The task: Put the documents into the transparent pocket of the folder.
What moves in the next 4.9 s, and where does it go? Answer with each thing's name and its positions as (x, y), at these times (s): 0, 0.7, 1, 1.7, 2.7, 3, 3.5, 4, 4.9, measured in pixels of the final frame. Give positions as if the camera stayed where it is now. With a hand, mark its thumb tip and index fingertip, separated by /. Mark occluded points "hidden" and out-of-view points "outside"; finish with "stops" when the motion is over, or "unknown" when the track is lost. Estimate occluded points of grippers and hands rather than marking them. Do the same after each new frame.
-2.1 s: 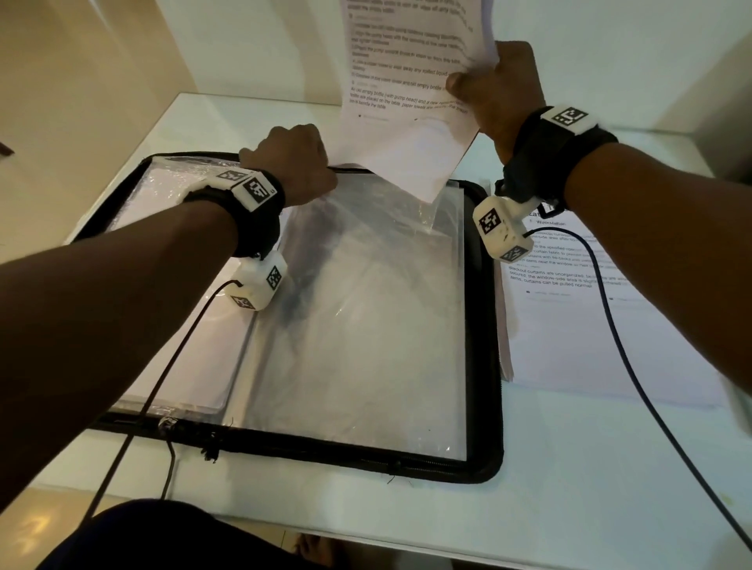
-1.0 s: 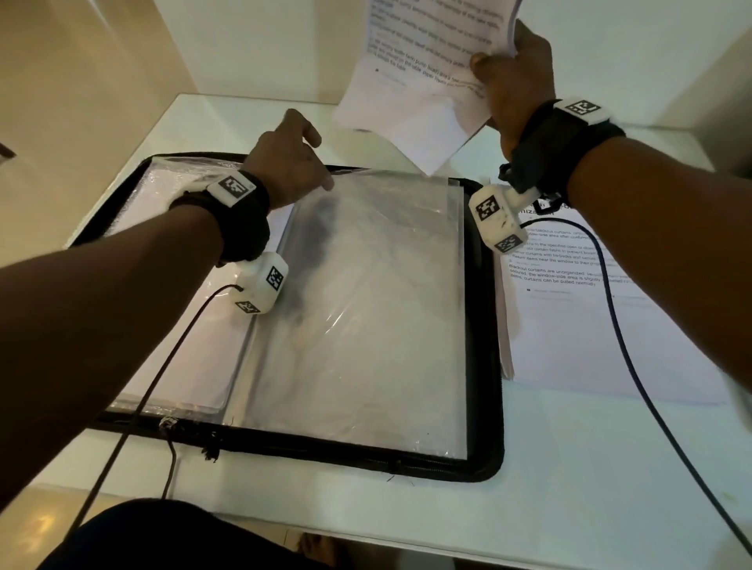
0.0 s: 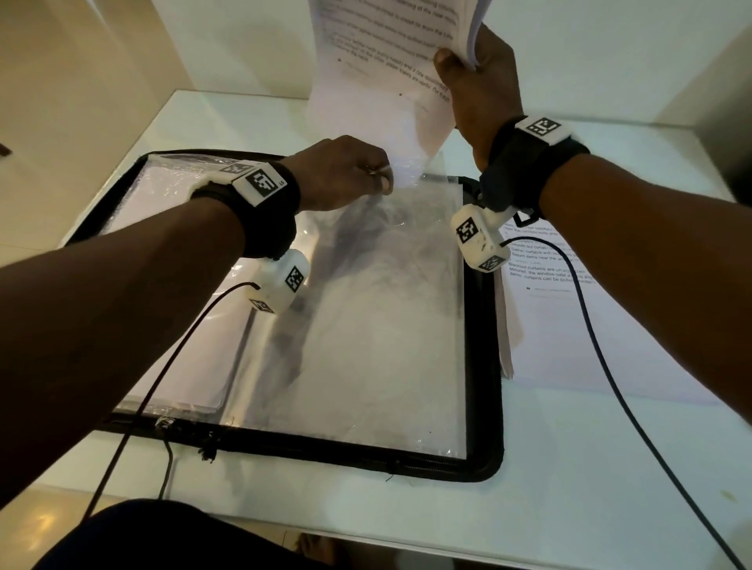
stapled "Replace Bottle Pump Head" document: (388, 65) (391, 76) (386, 97) (387, 108) (390, 196) (398, 204) (370, 256) (357, 299) (299, 265)
left hand: (384, 185)/(389, 192) (310, 172)/(311, 174) (306, 167)/(314, 169) (407, 141)/(405, 141) (369, 163)/(376, 167) (364, 164)/(378, 164) (356, 157)/(369, 152) (357, 161)/(369, 144) (183, 134)/(234, 167)
right hand: (447, 60)/(432, 37) (445, 83)/(432, 60) (436, 107)/(424, 86) (420, 131)/(417, 130) (427, 104)/(422, 102) (392, 125)/(386, 119) (383, 151)/(378, 145) (417, 184)/(399, 183) (330, 219)/(305, 234)

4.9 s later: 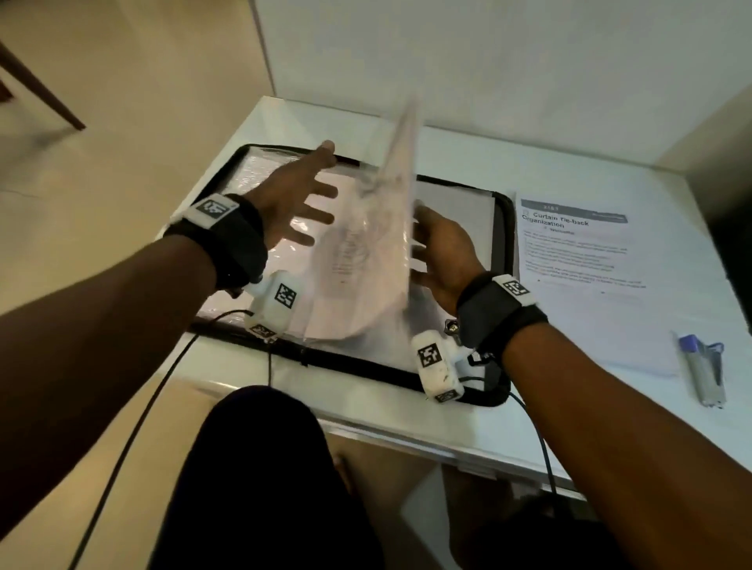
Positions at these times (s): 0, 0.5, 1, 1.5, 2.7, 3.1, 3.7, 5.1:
stapled "Replace Bottle Pump Head" document: (370, 241) (258, 227) (274, 232) stops
stapled "Curtain Tie-back Organization" document: (587, 276) (587, 276) (587, 276) (587, 276) (634, 263) (650, 237) (587, 140) (447, 83)
black zip folder with transparent pockets: (347, 264) (323, 255) (350, 265) stops
left hand: (326, 140)/(340, 164) (194, 234)/(208, 212) (216, 226)/(214, 201) (506, 266)/(510, 246) (574, 231)/(528, 195) (582, 226)/(586, 201) (498, 159)/(514, 125) (433, 180)/(431, 166)
right hand: (408, 207)/(387, 216) (268, 248)/(263, 226) (286, 253)/(284, 235) (582, 263)/(584, 253) unknown

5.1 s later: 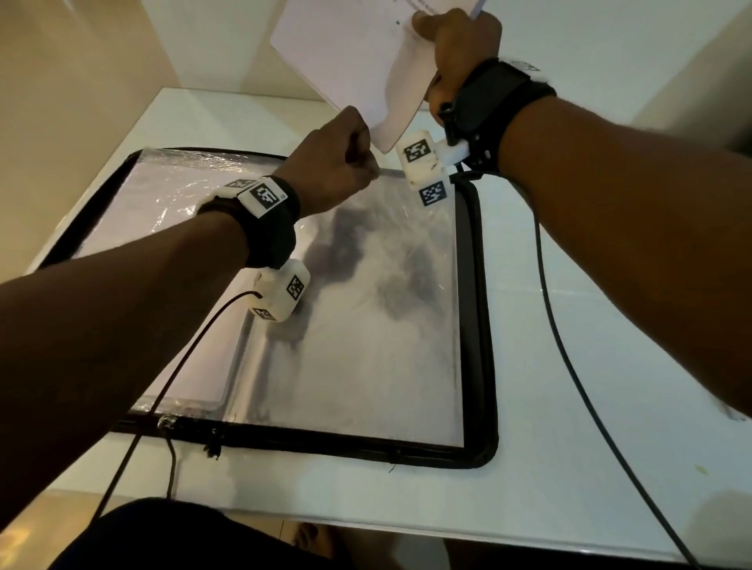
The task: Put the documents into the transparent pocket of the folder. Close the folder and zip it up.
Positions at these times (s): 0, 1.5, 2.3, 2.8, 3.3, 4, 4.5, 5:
stapled "Curtain Tie-back Organization" document: (370, 41) (390, 96) (376, 105) (378, 142) (381, 170) (365, 234) (353, 294) (352, 301)
left hand: (370, 173)/(365, 155) (324, 185)/(332, 181) (281, 162)/(296, 147) (365, 168)/(369, 170) (374, 161)/(377, 167) (378, 157)/(377, 162) (373, 161)/(370, 154) (200, 249)/(180, 220)
right hand: (412, 33)/(431, 43) (413, 121)/(421, 103) (408, 138)/(410, 118) (406, 177)/(396, 156) (425, 130)/(419, 118) (402, 160)/(392, 145) (407, 164)/(406, 177) (454, 278)/(456, 279)

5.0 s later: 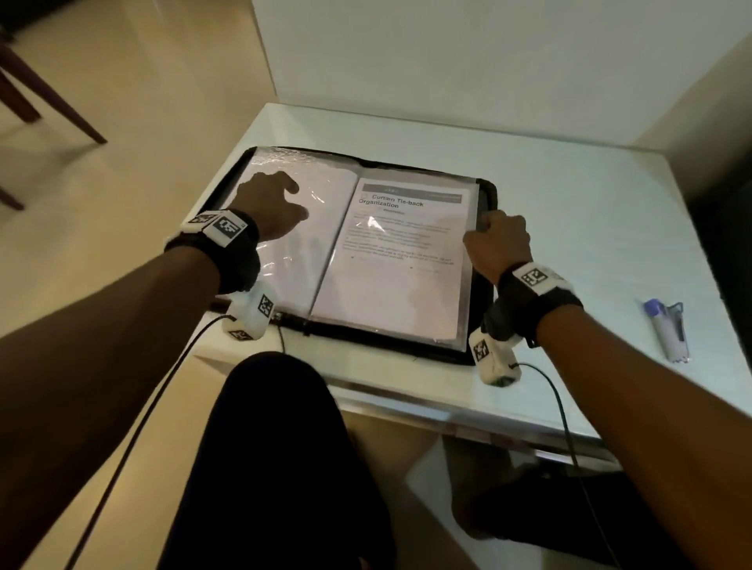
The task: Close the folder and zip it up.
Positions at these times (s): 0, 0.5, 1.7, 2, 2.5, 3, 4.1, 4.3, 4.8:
black zip folder with transparent pockets: (347, 247) (336, 243) (433, 261) (430, 261) (429, 256) (433, 258) stops
left hand: (305, 209)/(291, 191) (218, 242)/(178, 231) (335, 334)/(329, 329) (340, 350)/(332, 326) (342, 324)/(332, 304) (332, 340)/(328, 311) (417, 350)/(450, 302) (401, 349)/(448, 304) (409, 352)/(452, 305)
right hand: (469, 240)/(470, 243) (320, 280)/(322, 261) (493, 335)/(481, 341) (408, 350)/(419, 384) (349, 350)/(351, 357) (420, 350)/(424, 359) (434, 348)/(442, 355) (460, 351)/(468, 363) (519, 332)/(526, 338)

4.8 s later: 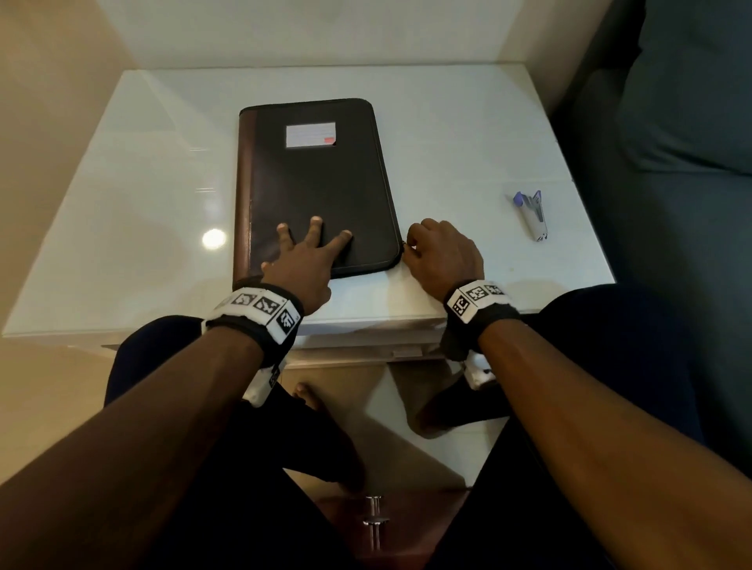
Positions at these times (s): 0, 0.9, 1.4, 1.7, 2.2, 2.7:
black zip folder with transparent pockets: (315, 188) (320, 207) (324, 209) (331, 210) (323, 199) (313, 189)
left hand: (316, 286)/(347, 235) (358, 176)/(328, 133) (357, 180)/(330, 137) (360, 180)/(331, 138) (347, 187)/(333, 141) (284, 222)/(248, 191)
right hand: (408, 244)/(416, 249) (382, 106)/(383, 110) (348, 89)/(342, 99) (293, 93)/(289, 104) (273, 97)/(264, 71) (363, 186)/(389, 184)

